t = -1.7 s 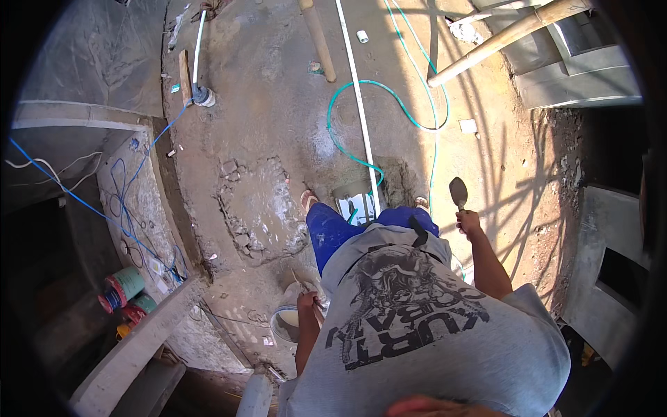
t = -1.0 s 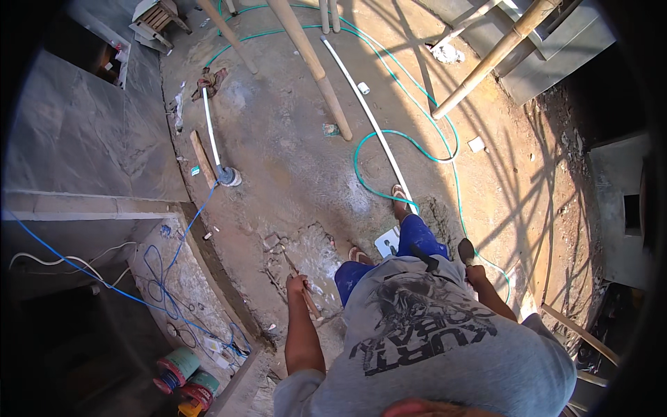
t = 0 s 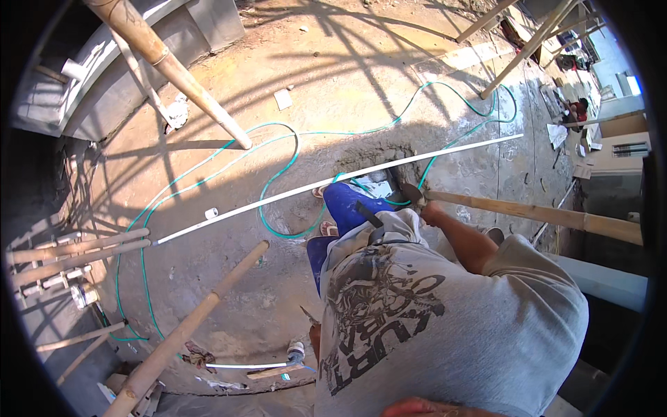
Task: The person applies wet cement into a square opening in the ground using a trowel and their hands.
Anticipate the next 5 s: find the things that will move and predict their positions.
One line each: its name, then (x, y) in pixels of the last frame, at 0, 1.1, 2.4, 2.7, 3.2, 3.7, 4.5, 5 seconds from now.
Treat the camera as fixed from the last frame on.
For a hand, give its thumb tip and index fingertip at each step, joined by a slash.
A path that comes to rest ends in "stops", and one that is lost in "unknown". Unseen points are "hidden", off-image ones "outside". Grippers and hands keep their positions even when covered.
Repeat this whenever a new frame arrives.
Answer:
metal trowel: (413, 194) (425, 256) (389, 222) (399, 192) (400, 181) (402, 191) (405, 206) (407, 211)
wooden-handled hatchet with small chisel: (313, 321) (279, 259) (350, 222) (359, 223) (391, 228) (388, 228) (341, 160) (319, 153)
green garden hose: (287, 236) (287, 236) (287, 236) (356, 182) (358, 181) (355, 166) (349, 141) (349, 141)
left hand: (323, 321)/(316, 318) (290, 276)/(289, 266) (360, 225)/(359, 219) (369, 220)/(368, 215) (384, 222)/(386, 213) (377, 221)/(382, 214) (335, 167)/(338, 159) (320, 161)/(318, 151)
right hand: (421, 212)/(426, 214) (415, 274)/(415, 278) (398, 234)/(398, 234) (409, 199)/(408, 202) (416, 183)/(417, 180) unknown

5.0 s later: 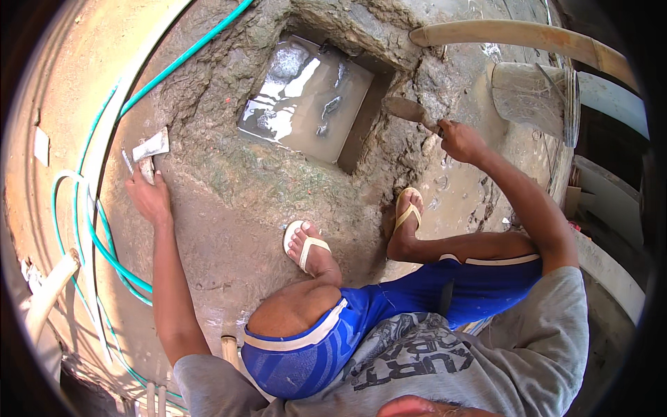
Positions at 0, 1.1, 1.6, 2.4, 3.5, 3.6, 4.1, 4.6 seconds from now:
metal trowel: (409, 111) (349, 73) (343, 60) (345, 63) (330, 78) (328, 76) (317, 79) (362, 92)
left hand: (155, 173)/(135, 164) (131, 168)/(116, 166) stops
right hand: (446, 138)/(442, 127) (330, 88)/(338, 89) (347, 69)/(348, 62) (345, 85)/(350, 86) (333, 104)/(336, 102) (328, 104)/(332, 101) (326, 113)/(328, 108) (390, 146)/(390, 141)

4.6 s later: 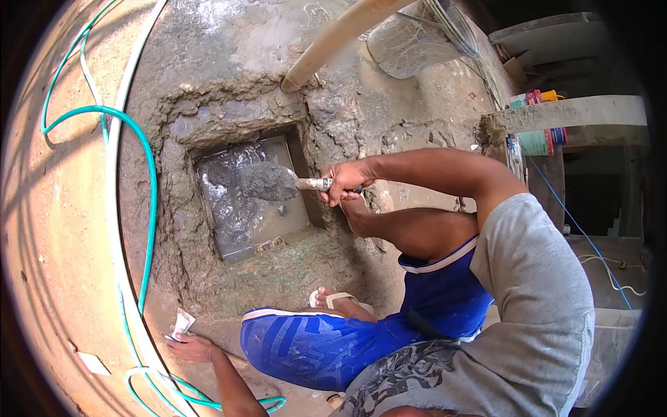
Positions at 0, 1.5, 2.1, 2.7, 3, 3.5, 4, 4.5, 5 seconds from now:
metal trowel: (283, 182) (429, 120) (253, 159) (238, 165) (236, 173) (225, 193) (233, 182) (363, 155) (444, 149)
left hand: (174, 333)/(164, 340) (166, 337)/(157, 353) (175, 332)/(164, 346) unknown
right hand: (332, 205)/(330, 201) (435, 154)/(441, 149) (278, 159)/(284, 160) (256, 181)/(257, 174) (250, 190)/(252, 183) (238, 211)/(239, 206) (256, 198)/(254, 194) (383, 179)/(382, 177) (447, 175)/(452, 173)

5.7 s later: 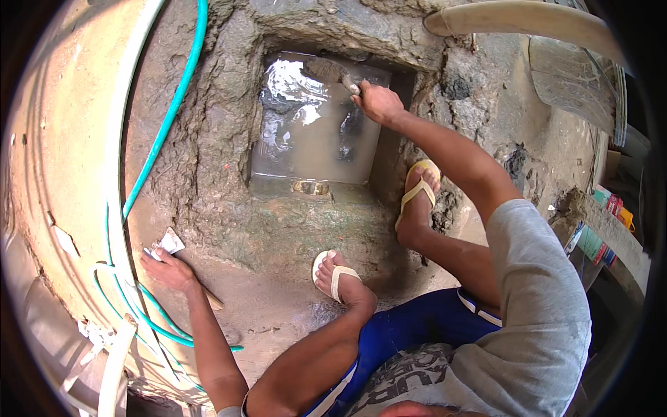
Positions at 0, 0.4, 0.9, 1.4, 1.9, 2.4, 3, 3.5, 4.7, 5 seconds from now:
metal trowel: (331, 73) (319, 71) (307, 78) (305, 96) (298, 124) (325, 131) (517, 178) (414, 122) (295, 145) (289, 156)
right hand: (354, 98)/(366, 93) (320, 90)/(330, 84) (321, 99)/(329, 95) (330, 112)/(327, 107) (322, 135)/(317, 134) (363, 153)/(358, 150) (513, 209)/(518, 209) (454, 153)/(456, 141) (317, 145)/(312, 142) (318, 156)/(312, 152)

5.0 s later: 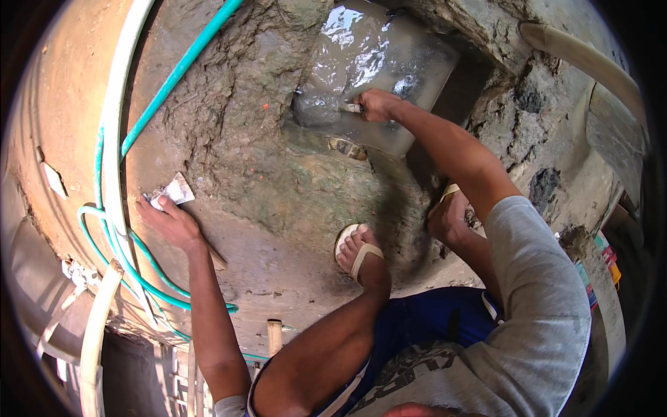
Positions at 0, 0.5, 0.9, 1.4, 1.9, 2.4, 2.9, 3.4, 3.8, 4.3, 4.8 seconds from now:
metal trowel: (331, 107) (385, 107) (552, 187) (518, 137) (357, 64) (357, 106) (336, 118) (418, 127) (547, 202) (491, 125) (357, 52)
right hand: (364, 116)/(358, 109) (430, 130)/(422, 123) (555, 220)/(556, 215) (537, 174)/(542, 159) (392, 88)/(392, 80) (376, 114)/(375, 110) (370, 133)/(364, 127) (467, 156)/(462, 149) (546, 231)/(551, 226) (510, 177)/(514, 169) (343, 85)/(349, 77)

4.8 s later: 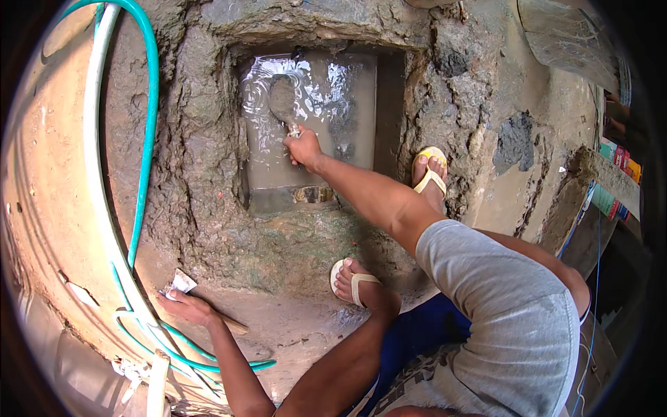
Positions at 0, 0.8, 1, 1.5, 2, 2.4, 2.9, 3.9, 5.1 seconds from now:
metal trowel: (283, 104) (258, 111) (260, 109) (278, 96) (305, 91) (355, 96) (513, 133) (273, 122) (411, 90)
right hand: (284, 141)/(289, 130) (263, 134)/(272, 119) (262, 134)/(274, 117) (273, 120)/(277, 114) (290, 121)/(299, 115) (335, 130)/(347, 133) (500, 124)/(493, 132) (270, 149)/(277, 139) (381, 132)/(390, 132)

